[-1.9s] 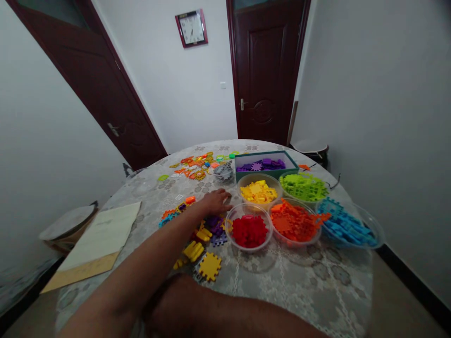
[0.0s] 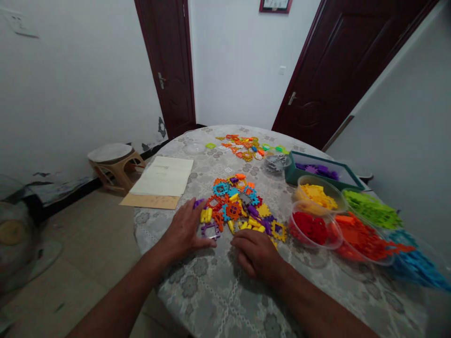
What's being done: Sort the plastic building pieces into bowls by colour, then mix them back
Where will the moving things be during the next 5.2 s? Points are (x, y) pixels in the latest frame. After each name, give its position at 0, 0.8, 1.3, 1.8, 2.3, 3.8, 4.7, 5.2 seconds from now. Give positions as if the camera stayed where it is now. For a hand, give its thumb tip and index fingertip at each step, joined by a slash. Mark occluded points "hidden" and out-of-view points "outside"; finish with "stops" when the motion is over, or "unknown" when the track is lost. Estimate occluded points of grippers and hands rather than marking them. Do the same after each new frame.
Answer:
orange toothed piece: hidden hidden hidden hidden hidden (269, 196) (319, 190) (383, 218)
blue square frame piece: hidden hidden hidden hidden (243, 203) (260, 205) (256, 197) (260, 198)
orange square frame piece: (234, 210) (234, 210) (237, 204) (240, 198) (239, 197) (253, 197) (250, 192) (253, 194)
left hand: (212, 240)/(206, 201) (222, 222)/(224, 194) (241, 207)/(230, 190) (240, 203)/(236, 192) (240, 200)/(240, 192) (265, 203)/(256, 192) (263, 198)/(252, 186) (265, 200)/(255, 188)
right hand: (240, 251)/(230, 247) (236, 249)/(228, 246) (247, 236)/(241, 236) (249, 234)/(244, 236) (248, 235)/(241, 235) (271, 201)/(267, 201) (327, 200)/(323, 190) (393, 225)/(387, 217)

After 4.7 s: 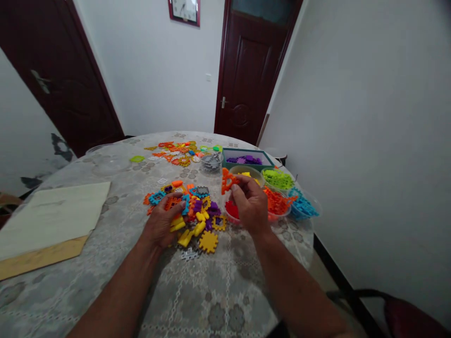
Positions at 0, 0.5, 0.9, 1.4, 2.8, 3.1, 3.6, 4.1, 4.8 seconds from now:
orange toothed piece: (229, 180) (282, 186) hidden hidden hidden hidden hidden hidden hidden
blue square frame piece: (186, 204) (190, 204) (191, 205) (197, 209) (200, 209) (201, 211) (215, 212) (323, 189) hidden
orange square frame piece: (173, 202) (177, 203) (178, 203) (180, 207) (182, 207) (182, 206) (187, 210) (190, 208) (193, 207)
yellow connector piece: (178, 223) (181, 224) (181, 224) (184, 230) stops
left hand: (190, 202)/(183, 194) (192, 203)/(185, 194) (194, 204)/(187, 195) (198, 208)/(192, 200) (197, 203)/(193, 199) (197, 203)/(196, 200) (197, 203)/(196, 202) unknown
right hand: (235, 187)/(233, 179) (286, 189)/(284, 185) (281, 191)/(278, 188) (208, 228)/(203, 206) (272, 189)/(271, 189) (220, 215)/(216, 204) (222, 217)/(214, 216) (322, 197)/(327, 186) (311, 197)/(308, 192)

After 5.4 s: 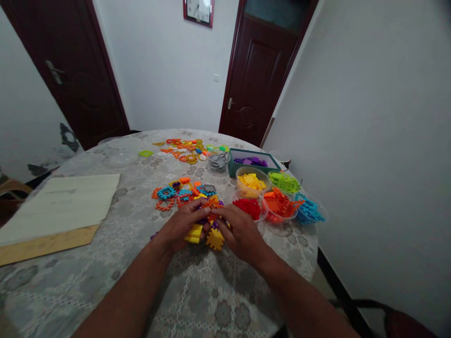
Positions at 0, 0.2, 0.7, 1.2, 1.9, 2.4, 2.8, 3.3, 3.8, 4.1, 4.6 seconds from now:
orange square frame piece: (212, 208) (229, 201) (303, 191) (286, 192) hidden hidden hidden hidden hidden hidden hidden
purple connector piece: hidden (204, 212) (205, 202) (205, 201) (216, 214) (238, 171) hidden hidden hidden hidden hidden
yellow connector piece: (194, 233) (193, 230) (194, 227) (194, 228) (197, 237) (189, 225) (190, 220) (204, 207) hidden hidden hidden
left hand: (214, 209)/(212, 208) (208, 213)/(211, 204) (212, 209)/(211, 198) (210, 203)/(211, 199) (217, 209)/(216, 217) (190, 188)/(202, 201) (184, 187)/(198, 198) (179, 187)/(197, 196) (163, 183)/(179, 192) (169, 186)/(176, 191) (180, 230)/(170, 222)
right hand: (218, 221)/(209, 214) (236, 212)/(229, 207) (307, 198)/(310, 187) (293, 194)/(287, 187) (219, 216)/(214, 207) (240, 171)/(240, 168) (222, 192)/(217, 186) (206, 212)/(202, 205) (251, 174)/(250, 168) (221, 247)/(216, 230) (219, 248)/(216, 234)

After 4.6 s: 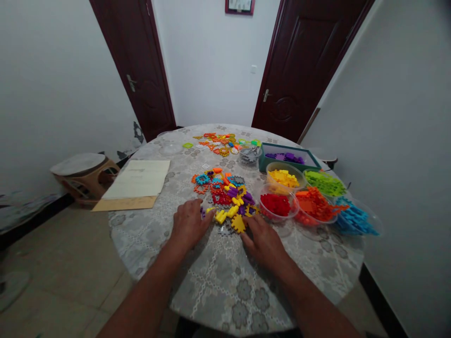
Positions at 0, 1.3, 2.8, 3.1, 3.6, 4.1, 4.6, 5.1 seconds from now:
yellow connector piece: (221, 216) (221, 216) (221, 216) (236, 207) (261, 192) (283, 178) hidden hidden
yellow square frame piece: hidden hidden (232, 189) (213, 187) (219, 183) (232, 186) (237, 191) (279, 171)
yellow toothed square plate: (238, 223) (237, 220) (231, 199) (218, 192) (221, 185) (230, 188) (231, 194) (230, 189)
grey lattice square piece: hidden hidden (223, 212) (210, 202) (215, 195) (221, 198) (223, 203) (224, 203)
left hand: (211, 210)/(204, 202) (228, 214)/(227, 205) (232, 202)/(229, 194) (217, 190)/(213, 184) (218, 182)/(213, 179) (226, 186)/(223, 184) (231, 190)/(230, 186) (232, 192)/(232, 185)
right hand: (244, 233)/(242, 220) (240, 231)/(239, 220) (235, 224)/(231, 207) (201, 285)/(197, 282) (222, 250)/(221, 250) (281, 183)/(278, 172) (247, 190)/(239, 181) (277, 177)/(275, 170)

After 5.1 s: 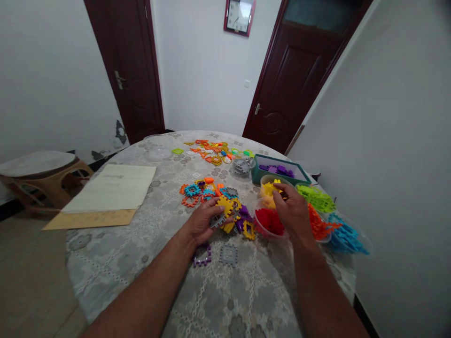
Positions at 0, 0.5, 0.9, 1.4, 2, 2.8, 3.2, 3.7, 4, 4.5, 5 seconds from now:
yellow toothed square plate: (225, 205) (231, 206) (239, 210) (281, 187) hidden hidden hidden hidden hidden hidden hidden
grey lattice square piece: (218, 221) (223, 225) (224, 228) (212, 215) (209, 212) (208, 212) (210, 214) (217, 219) (219, 223) (244, 166) hidden
dark grey square piece: hidden hidden hidden (234, 233) (228, 245) (220, 261) (223, 258) (227, 220) (226, 223) (246, 167) hidden
grey square frame piece: (228, 254) (228, 254) (228, 254) (228, 254) (228, 254) (220, 263) (221, 261) (224, 224) (221, 227) (241, 167) hidden
left hand: (227, 208)/(227, 200) (235, 215)/(235, 201) (236, 218)/(237, 203) (221, 204)/(220, 195) (207, 192)/(215, 195) (206, 191)/(215, 194) (209, 192)/(217, 196) (217, 192)/(227, 199) (219, 194)/(228, 200) (209, 191)/(217, 199) (203, 189)/(210, 196)
right hand: (274, 192)/(272, 185) (239, 211)/(237, 200) (245, 208)/(242, 208) (284, 193)/(281, 184) (236, 235)/(232, 229) (225, 264)/(224, 249) (226, 260)/(226, 253) (227, 222)/(223, 216) (223, 226)/(221, 214) (242, 169)/(242, 164) (244, 157)/(243, 155)

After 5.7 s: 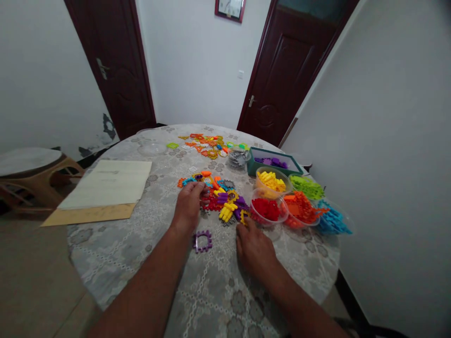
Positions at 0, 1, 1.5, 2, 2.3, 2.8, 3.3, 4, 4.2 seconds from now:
purple square frame piece: (202, 241) (213, 232) hidden hidden hidden hidden hidden hidden hidden
bunch of purple and yellow pieces: (233, 208) (218, 209) (214, 209) (214, 198) (218, 195) (216, 193) (213, 196) (218, 203) (215, 205)
left hand: (207, 184)/(207, 186) (218, 235)/(210, 203) (216, 222)/(212, 195) (215, 208)/(212, 185) (220, 192)/(214, 184) (220, 187)/(214, 185) (219, 187)/(213, 185) (214, 188)/(206, 184) (208, 187)/(201, 183)
right hand: (241, 236)/(238, 232) (219, 202)/(229, 192) (221, 204)/(221, 200) (223, 202)/(218, 198) (225, 201)/(220, 196) (219, 201)/(215, 198) (218, 200)/(214, 196) (229, 201)/(226, 185) (227, 196)/(227, 186)

